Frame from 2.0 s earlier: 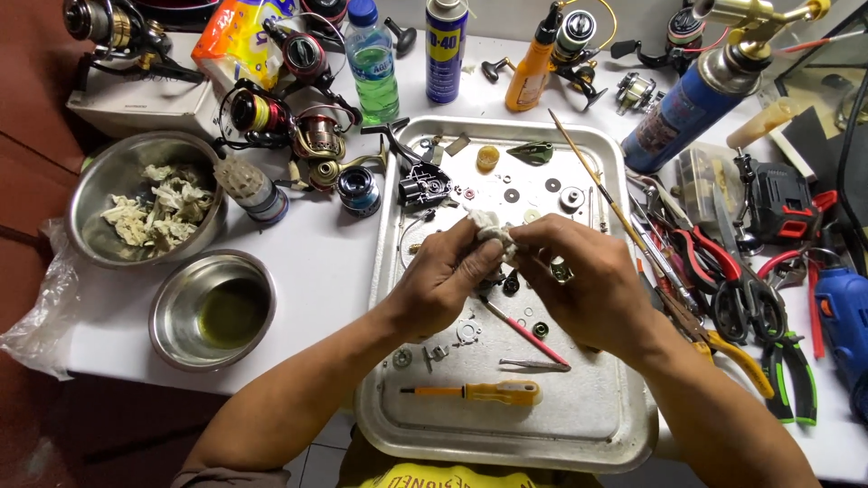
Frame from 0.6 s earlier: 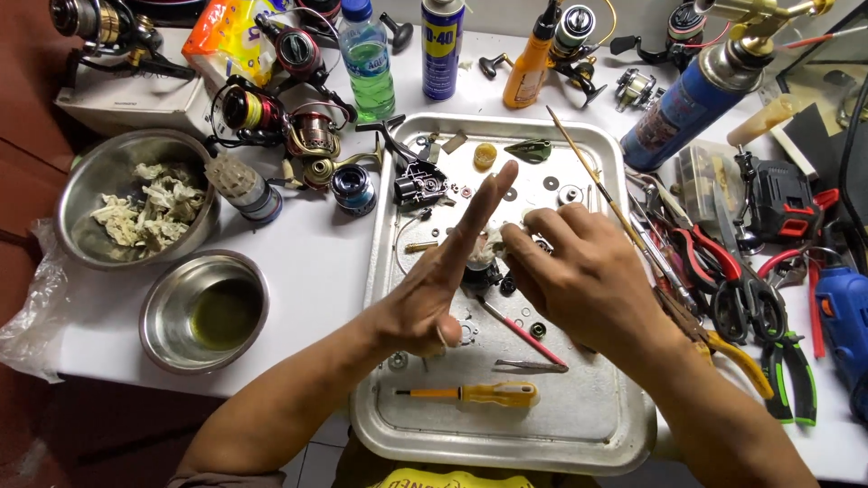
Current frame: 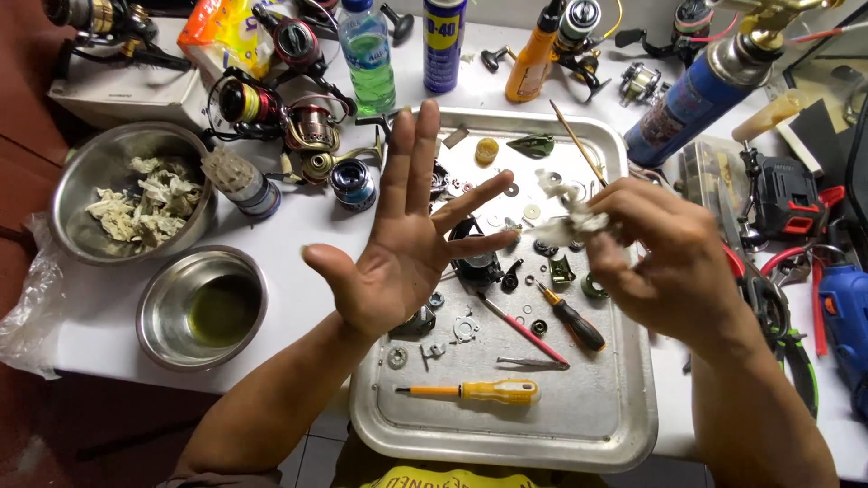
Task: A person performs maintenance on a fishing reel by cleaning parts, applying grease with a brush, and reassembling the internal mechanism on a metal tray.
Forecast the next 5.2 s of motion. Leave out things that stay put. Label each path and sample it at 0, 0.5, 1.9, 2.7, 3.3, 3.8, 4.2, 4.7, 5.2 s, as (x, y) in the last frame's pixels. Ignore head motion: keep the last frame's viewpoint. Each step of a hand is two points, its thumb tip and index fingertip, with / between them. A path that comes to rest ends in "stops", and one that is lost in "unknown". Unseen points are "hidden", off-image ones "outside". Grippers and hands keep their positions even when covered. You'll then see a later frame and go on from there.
crumpled white tissue: (572, 221) (521, 248) (518, 269) (555, 229) (533, 264) (524, 271) (529, 248) (516, 272) (518, 258)
left hand: (304, 256)/(404, 123) (321, 273)/(426, 138) (378, 371)/(451, 178) (369, 363)/(423, 172) (427, 404)/(464, 209) (503, 266)/(516, 243) (492, 281)/(506, 254) (504, 273)/(513, 264) (494, 271)/(495, 270)
right hand: (591, 231)/(583, 234) (539, 269)/(538, 267) (529, 285)/(533, 286) (546, 251)/(546, 262) (544, 272)/(529, 259) (508, 295)/(498, 270) (541, 265)/(529, 252) (507, 286)/(514, 265) (522, 280)/(531, 254)

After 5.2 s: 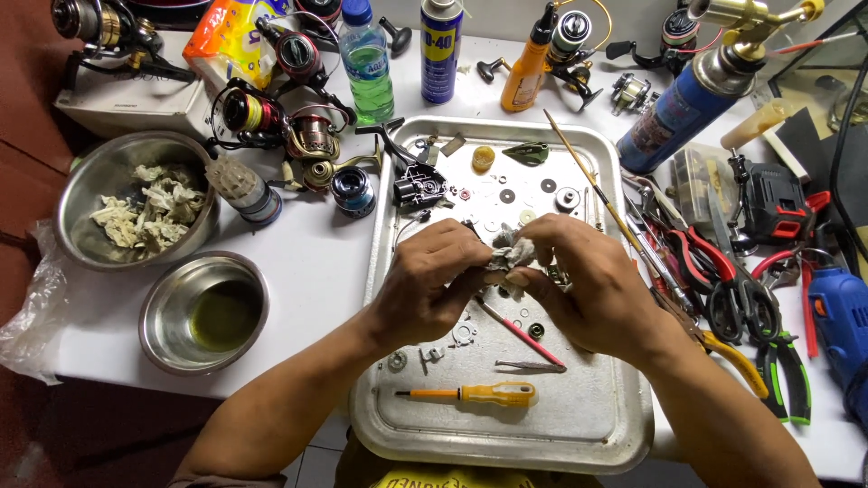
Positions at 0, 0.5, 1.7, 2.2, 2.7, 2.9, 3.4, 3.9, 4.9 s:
crumpled white tissue: (513, 256) (514, 256) (441, 298) (520, 240) (434, 200) (427, 173) (426, 181) (431, 184) (469, 264)
small round black reel cap: hidden hidden (571, 245) (571, 245) (571, 245) (571, 245) (571, 245) (571, 245) (533, 242)
left hand: (490, 270)/(491, 268) (498, 269)/(498, 273) (368, 223)/(466, 164) (508, 277)/(518, 233) (423, 206)/(429, 198) (429, 189)/(415, 169) (414, 177)/(415, 174) (412, 176)/(426, 179) (461, 263)/(499, 238)
right hand: (517, 278)/(526, 253) (523, 262)/(517, 249) (453, 301)/(455, 286) (531, 249)/(533, 243) (603, 199)/(616, 172) (598, 202)/(606, 175) (594, 199)/(597, 185) (584, 248)/(590, 232) (544, 250)/(525, 230)

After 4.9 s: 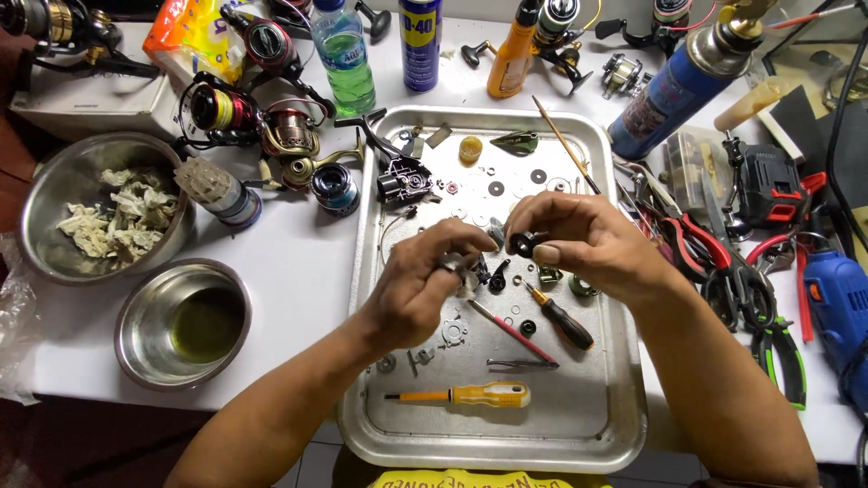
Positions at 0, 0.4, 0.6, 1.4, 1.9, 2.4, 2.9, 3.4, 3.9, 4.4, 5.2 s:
crumpled white tissue: (457, 268) (454, 275) (452, 270) (465, 270) (466, 257) (550, 221) (557, 219) (520, 165) (481, 261) (517, 280) (539, 243)
small round black reel cap: (523, 244) (507, 251) (500, 253) (502, 258) (506, 244) (587, 225) (581, 223) (575, 157) (498, 214) (470, 225) (494, 255)
small metal ball bearing: hidden hidden hidden (505, 256) hidden hidden hidden (575, 237) hidden hidden hidden
left hand: (450, 267)/(488, 240) (501, 269)/(501, 224) (497, 269)/(496, 231) (500, 270)/(498, 243) (507, 262)/(500, 234) (581, 230)/(580, 211) (572, 233)/(578, 217) (568, 176)/(569, 160) (484, 217)/(507, 223) (459, 233)/(489, 222) (480, 273)/(500, 241)
right hand: (535, 252)/(515, 230) (527, 253)/(503, 242) (522, 250)/(495, 250) (507, 246)/(508, 247) (584, 210)/(585, 184) (597, 229)/(593, 217) (591, 232)/(594, 226) (637, 198)/(649, 197) (499, 288)/(522, 251) (510, 301)/(527, 273) (548, 259)/(553, 232)

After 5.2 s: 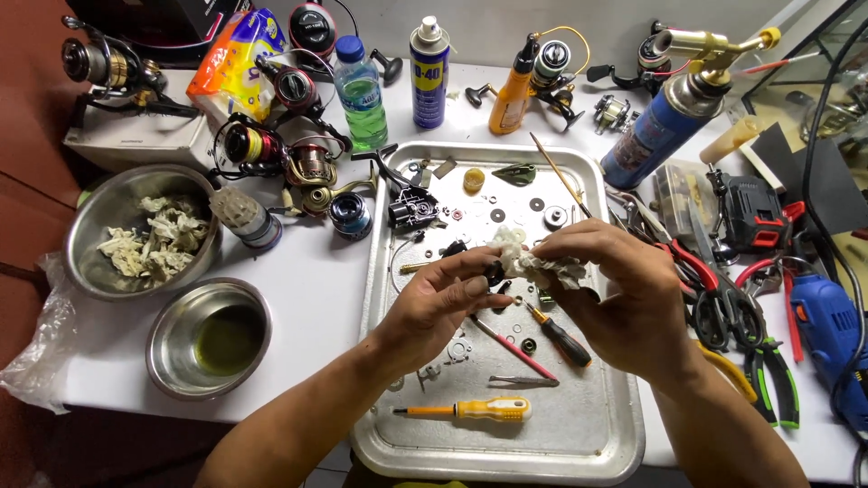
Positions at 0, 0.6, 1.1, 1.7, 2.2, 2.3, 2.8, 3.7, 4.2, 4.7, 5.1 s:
crumpled white tissue: (532, 262) (505, 276) (516, 278) (525, 287) (519, 286) (519, 285) (514, 281) (512, 275) (517, 280) (524, 281) (515, 278)
small round black reel cap: (494, 274) (499, 284) (503, 293) (505, 297) (500, 295) (502, 297) (500, 294) (497, 288) (495, 289) (505, 296) (507, 296)
left hand: (482, 290)/(500, 262) (496, 307)/(510, 277) (500, 310)/(516, 278) (501, 311)/(523, 280) (493, 302)/(516, 282) (490, 304)/(518, 282) (491, 292)/(514, 276) (488, 288)/(514, 273) (488, 298)/(514, 276) (503, 317)/(512, 277) (508, 314)/(511, 281)
right hand: (540, 276)/(544, 252) (531, 298)/(502, 275) (549, 303)/(518, 275) (552, 299)/(522, 278) (543, 310)/(522, 282) (544, 313)/(525, 284) (541, 304)/(519, 279) (537, 305)/(516, 283) (537, 302)/(515, 280) (544, 303)/(531, 279) (536, 307)/(518, 287)

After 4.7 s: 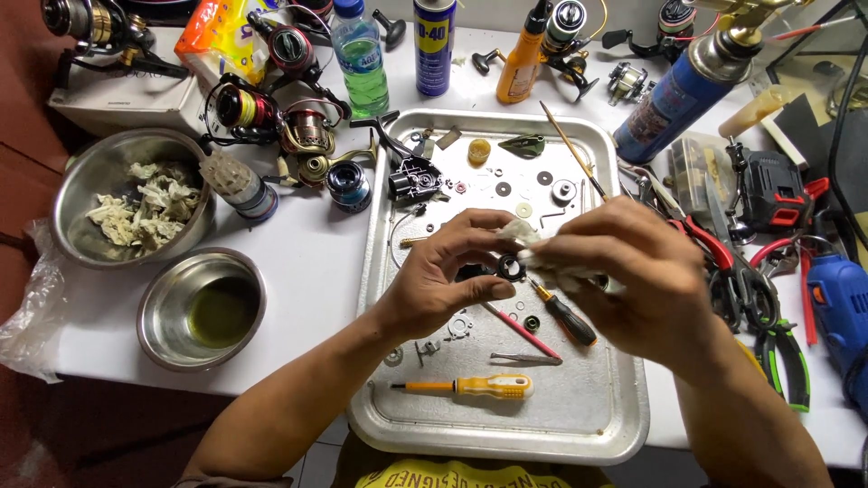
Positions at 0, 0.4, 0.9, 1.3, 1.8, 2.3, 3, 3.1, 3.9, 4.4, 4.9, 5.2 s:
crumpled white tissue: (532, 248) (522, 246) (512, 242) (519, 241) (518, 244) (508, 237) (533, 223) (560, 208) (556, 265) hidden hidden hidden
small round black reel cap: (510, 267) (511, 267) (501, 264) hidden hidden hidden (483, 230) (481, 224) (506, 252) (571, 211) (564, 222) (561, 223)
left hand: (507, 289)/(517, 247) (512, 286)/(516, 251) (507, 272)/(516, 240) (500, 269)/(512, 234) (504, 272)/(503, 238) (500, 268)/(504, 230) (478, 241)/(503, 214) (470, 229)/(502, 208) (493, 249)/(530, 252) (479, 228)/(488, 211) (463, 217)/(473, 220) (439, 205)/(451, 216)
right hand: (552, 272)/(539, 246) (543, 277)/(524, 256) (530, 273)/(512, 257) (526, 267)/(508, 250) (515, 266)/(513, 247) (516, 258)/(514, 245) (543, 237)/(539, 217) (572, 216)/(575, 197) (509, 278)/(496, 232) (576, 219)/(573, 205) (562, 241)/(558, 218) (471, 336)/(464, 315)

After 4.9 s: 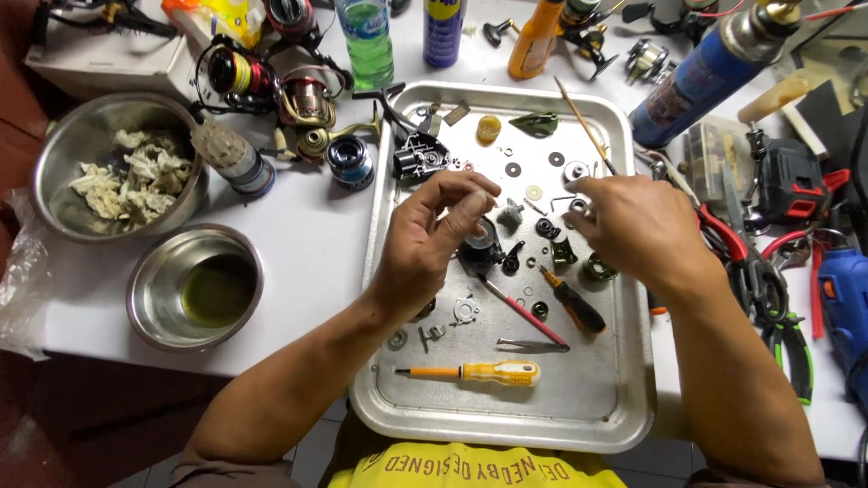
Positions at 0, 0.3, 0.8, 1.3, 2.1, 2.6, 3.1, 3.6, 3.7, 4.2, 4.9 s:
crumpled white tissue: hidden hidden hidden hidden (598, 309) (568, 259) (506, 232) (515, 240) (518, 242) (522, 245) (526, 242)
silver ring-shaped retainer plate: (465, 312) (465, 312) (466, 311) (466, 313) (539, 283) (525, 256) (515, 252) hidden hidden hidden hidden
left hand: (478, 200)/(489, 203) (454, 186)/(466, 198) (459, 190)/(467, 197) (462, 190)/(470, 201) (515, 291)/(547, 279) (512, 269)/(537, 248) (507, 251)/(524, 240) (504, 246)/(529, 228) (501, 248)/(528, 237) (500, 258)/(519, 225) (516, 271)/(523, 231)
right hand: (574, 227)/(570, 202) (478, 323)/(471, 301) (479, 325)/(477, 302) (487, 322)/(484, 302) (532, 312)/(550, 268) (588, 268)/(559, 210) (521, 268)/(516, 216) (538, 261)/(517, 221) (544, 261)/(519, 233) (539, 263)/(528, 245) (543, 262)/(539, 238)

